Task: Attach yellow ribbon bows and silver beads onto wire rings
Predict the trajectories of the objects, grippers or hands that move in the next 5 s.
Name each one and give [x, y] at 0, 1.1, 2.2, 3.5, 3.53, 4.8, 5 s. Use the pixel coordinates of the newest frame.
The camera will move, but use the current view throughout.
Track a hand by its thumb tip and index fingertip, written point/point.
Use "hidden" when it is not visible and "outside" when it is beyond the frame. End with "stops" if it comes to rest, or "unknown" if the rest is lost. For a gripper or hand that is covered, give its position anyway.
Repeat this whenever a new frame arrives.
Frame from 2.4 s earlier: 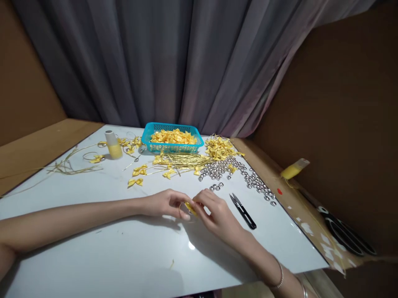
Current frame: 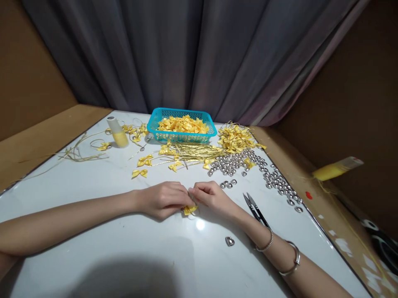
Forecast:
wire ring with yellow bow and silver bead: [190, 210] [188, 208] [187, 205] [185, 218] stops
left hand: [182, 207]/[197, 212] [182, 208]/[179, 212] [182, 198]/[179, 201] [180, 213]/[178, 218] [180, 213]/[177, 218] [183, 214]/[181, 222] [184, 219]/[181, 228]
right hand: [188, 190]/[201, 201] [191, 198]/[192, 209] [190, 192]/[196, 205] [188, 200]/[193, 213] [188, 201]/[194, 213] [183, 203]/[190, 217] [185, 206]/[193, 217]

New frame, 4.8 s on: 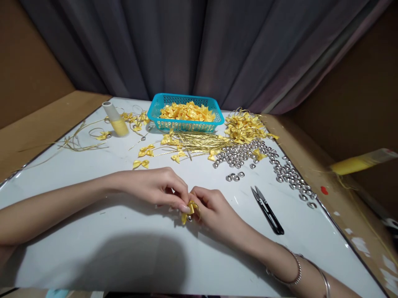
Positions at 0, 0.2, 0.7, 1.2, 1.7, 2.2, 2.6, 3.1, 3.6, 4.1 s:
wire ring with yellow bow and silver bead: [190, 212] [189, 215] [195, 213] [199, 210] [206, 219] [208, 226] [212, 211] [203, 225] [200, 227] [201, 233]
left hand: [186, 209]/[184, 217] [187, 215]/[184, 224] [180, 207]/[176, 217] [183, 206]/[185, 216] [207, 215]/[198, 221] [207, 219]/[200, 224] [207, 222]/[200, 227] [205, 217]/[200, 222] [204, 217]/[207, 224] [213, 220]/[207, 227]
right hand: [186, 197]/[194, 212] [188, 200]/[197, 212] [196, 205]/[199, 216] [196, 192]/[203, 208] [208, 199]/[213, 212] [213, 203]/[218, 219] [211, 206]/[217, 220] [216, 208]/[216, 220] [214, 212]/[212, 224] [215, 228]/[205, 241]

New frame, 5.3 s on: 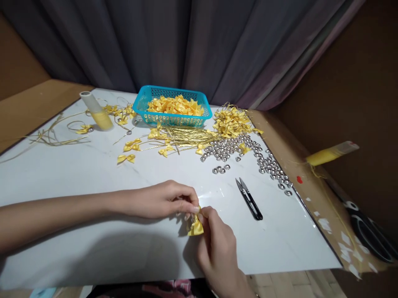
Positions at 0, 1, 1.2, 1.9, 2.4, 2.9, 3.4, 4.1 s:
wire ring with yellow bow and silver bead: [195, 224] [188, 232] [189, 231] [190, 221] [190, 222] [191, 219] [190, 222] [190, 227]
left hand: [198, 210]/[193, 217] [186, 223]/[186, 231] [187, 222]/[186, 229] [186, 220]/[186, 225] [188, 218]/[188, 224] [192, 224]/[191, 225] [190, 223]/[192, 228] [186, 221]/[190, 227]
right hand: [207, 226]/[196, 230] [199, 239]/[187, 237] [202, 239]/[190, 237] [202, 235]/[190, 231] [194, 228]/[192, 233] [192, 232]/[191, 232] [198, 233]/[193, 233] [199, 221]/[189, 222]

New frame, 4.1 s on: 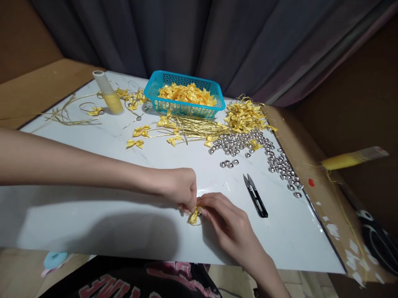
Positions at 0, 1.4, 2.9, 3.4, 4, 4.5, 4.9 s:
left hand: [191, 209]/[195, 215] [188, 206]/[192, 216] [200, 210]/[201, 214] [202, 208]/[201, 210] [201, 205]/[201, 210] [194, 199]/[198, 206] [195, 200]/[199, 208]
right hand: [205, 210]/[195, 209] [204, 213]/[192, 212] [204, 220]/[198, 208] [203, 222]/[195, 210] [208, 215]/[200, 205] [208, 206]/[197, 198] [207, 207]/[196, 203]

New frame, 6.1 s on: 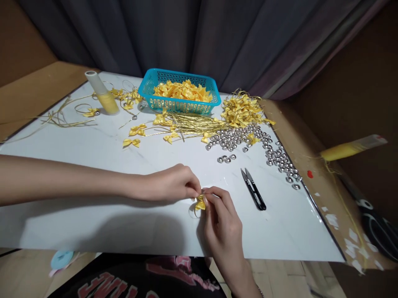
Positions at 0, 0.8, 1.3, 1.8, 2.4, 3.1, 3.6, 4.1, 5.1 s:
wire ring with yellow bow and silver bead: [200, 204] [200, 205] [197, 203] [195, 205] [193, 205] [192, 206] [193, 206] [193, 208] [190, 214]
left hand: [196, 193]/[199, 200] [195, 196]/[198, 201] [195, 199]/[194, 202] [195, 198]/[195, 204] [192, 198]/[193, 205] [195, 199]/[194, 206] [191, 197]/[192, 206] [191, 198]/[193, 206] [183, 203]/[187, 211]
right hand: [209, 201]/[199, 197] [210, 201]/[200, 198] [209, 203]/[203, 198] [214, 210]/[200, 201] [212, 208]/[201, 203] [208, 208]/[199, 202] [210, 209]/[198, 204] [212, 213]/[199, 207] [192, 223]/[190, 209]

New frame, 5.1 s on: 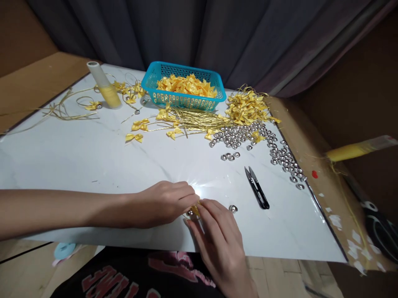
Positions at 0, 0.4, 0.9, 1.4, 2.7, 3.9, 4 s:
left hand: [187, 200]/[190, 208] [187, 201]/[192, 207] [190, 201]/[190, 206] [190, 203]/[191, 208] [198, 197]/[195, 206] stops
right hand: [195, 220]/[194, 206] [195, 223]/[189, 215] [194, 222]/[188, 216] [194, 223]/[189, 218] [195, 224]/[189, 217] stops

